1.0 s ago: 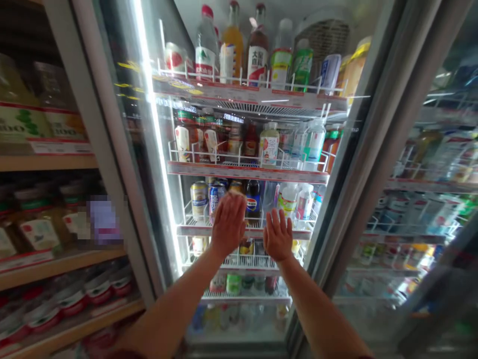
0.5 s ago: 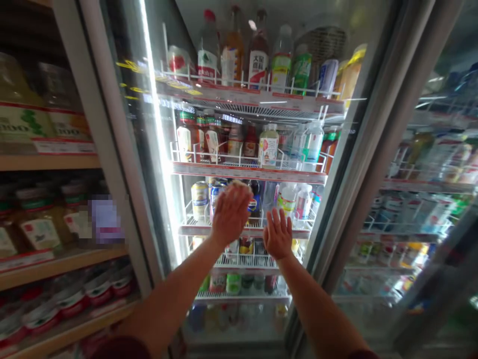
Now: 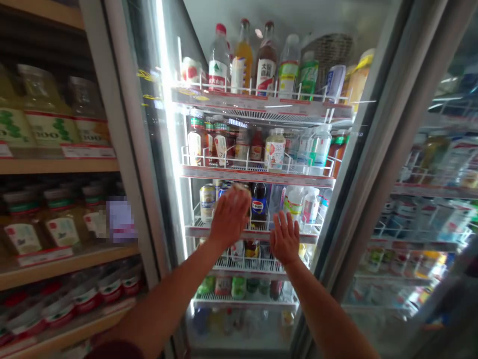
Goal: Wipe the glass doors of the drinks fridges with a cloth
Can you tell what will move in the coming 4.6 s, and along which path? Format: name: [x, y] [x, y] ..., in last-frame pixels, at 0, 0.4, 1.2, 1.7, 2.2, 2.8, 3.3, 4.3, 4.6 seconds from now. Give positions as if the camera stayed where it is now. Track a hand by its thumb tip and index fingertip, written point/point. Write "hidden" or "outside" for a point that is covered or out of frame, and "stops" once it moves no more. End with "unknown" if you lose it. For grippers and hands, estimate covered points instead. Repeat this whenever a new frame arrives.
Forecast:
small beige cloth: [240, 190] [220, 179] [224, 225] [217, 230] [245, 212] [271, 202] [264, 187] [315, 174] [308, 222]
left hand: [245, 214]/[249, 196] [239, 207]/[237, 186] [229, 238]/[237, 225] [227, 240]/[227, 226] [258, 240]/[253, 215] [226, 222]/[222, 207] stops
right hand: [273, 230]/[276, 217] [273, 230]/[276, 217] [273, 231]/[275, 217] [273, 231]/[276, 217] [274, 232]/[276, 216] [272, 224]/[271, 206] [261, 209]/[260, 192] [310, 192]/[313, 173] [301, 230]/[308, 216]

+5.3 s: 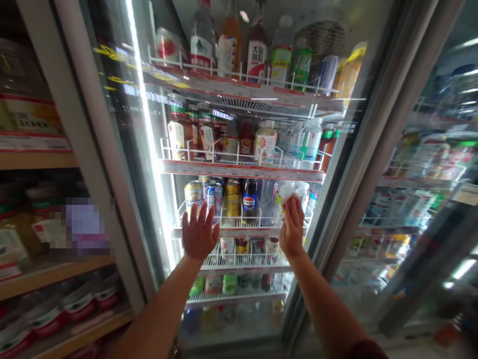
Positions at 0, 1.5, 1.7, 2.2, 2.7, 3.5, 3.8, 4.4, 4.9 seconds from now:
small beige cloth: [289, 201] [244, 209] [240, 208] [231, 186] [277, 156] [292, 230] [295, 203] [243, 239] [234, 212]
right hand: [285, 224]/[285, 211] [251, 230]/[245, 215] [247, 227]/[239, 211] [241, 209]/[231, 191] [271, 188]/[271, 169] [289, 237]/[291, 225] [288, 226]/[290, 212] [258, 242]/[246, 229] [248, 231]/[235, 218]

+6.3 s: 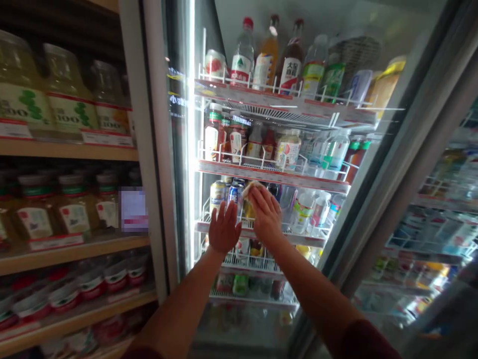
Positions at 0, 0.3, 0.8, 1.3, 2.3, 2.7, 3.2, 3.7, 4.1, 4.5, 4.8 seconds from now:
small beige cloth: [251, 189] [257, 196] [260, 209] [264, 216] [275, 250] [298, 244] [282, 253] [271, 256] [267, 245] [293, 200] [264, 206]
right hand: [261, 209]/[253, 191] [263, 212]/[256, 196] [272, 221]/[265, 206] [277, 227]/[270, 212] [291, 256]/[277, 248] [309, 253]/[300, 241] [300, 258]/[287, 249] [287, 263]/[273, 257] [281, 254]/[269, 245] [293, 226]/[290, 212] [275, 223]/[265, 210]

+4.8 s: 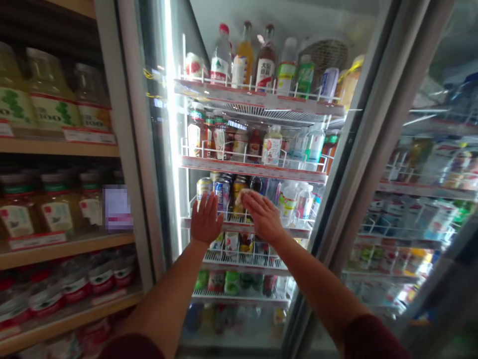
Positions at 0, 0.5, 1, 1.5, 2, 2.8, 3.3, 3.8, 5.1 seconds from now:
small beige cloth: [243, 196] [259, 167] [275, 171] [268, 195] [267, 209] [260, 247] [262, 241] [265, 214] [247, 202]
right hand: [255, 214]/[242, 200] [265, 191]/[257, 174] [278, 195]/[272, 179] [278, 213]/[266, 202] [278, 226]/[265, 216] [275, 252]/[261, 246] [278, 244]/[264, 239] [280, 227]/[268, 217] [263, 209]/[247, 200]

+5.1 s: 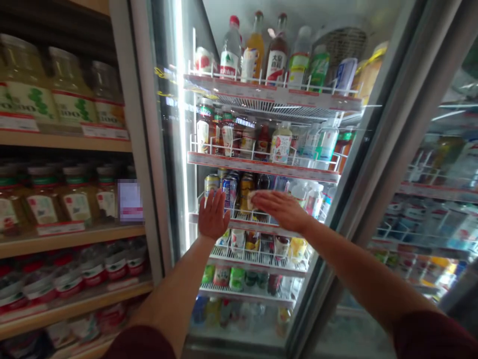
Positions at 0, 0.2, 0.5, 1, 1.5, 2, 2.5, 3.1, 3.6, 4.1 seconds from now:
small beige cloth: [254, 198] [281, 155] [262, 191] [274, 184] [295, 172] [288, 171] [273, 184] [254, 227] [257, 238] [259, 237]
right hand: [270, 207]/[254, 197] [283, 185]/[273, 169] [279, 202]/[262, 193] [288, 200]/[274, 189] [300, 197]/[289, 183] [293, 196]/[282, 182] [283, 206]/[269, 194] [275, 227]/[258, 222] [275, 237]/[258, 233] [276, 238]/[260, 234]

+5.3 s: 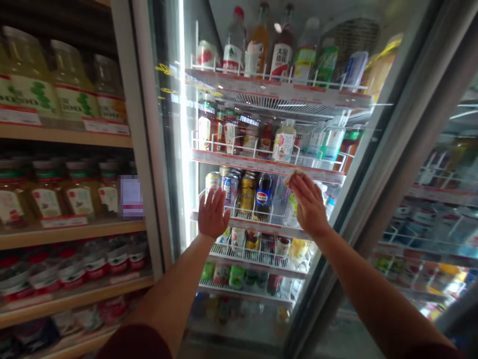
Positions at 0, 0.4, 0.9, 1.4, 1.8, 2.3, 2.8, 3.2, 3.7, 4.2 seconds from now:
small beige cloth: [292, 178] [273, 196] [285, 171] [269, 166] [287, 173] [256, 220] [224, 194] [228, 177] [237, 174] [247, 182]
right hand: [296, 205]/[287, 191] [287, 216]/[273, 204] [290, 199]/[280, 185] [281, 190]/[267, 177] [293, 201]/[282, 186] [263, 243]/[263, 220] [297, 235]/[299, 221] [297, 235]/[300, 221] [297, 236]/[299, 221] [293, 236]/[301, 223]

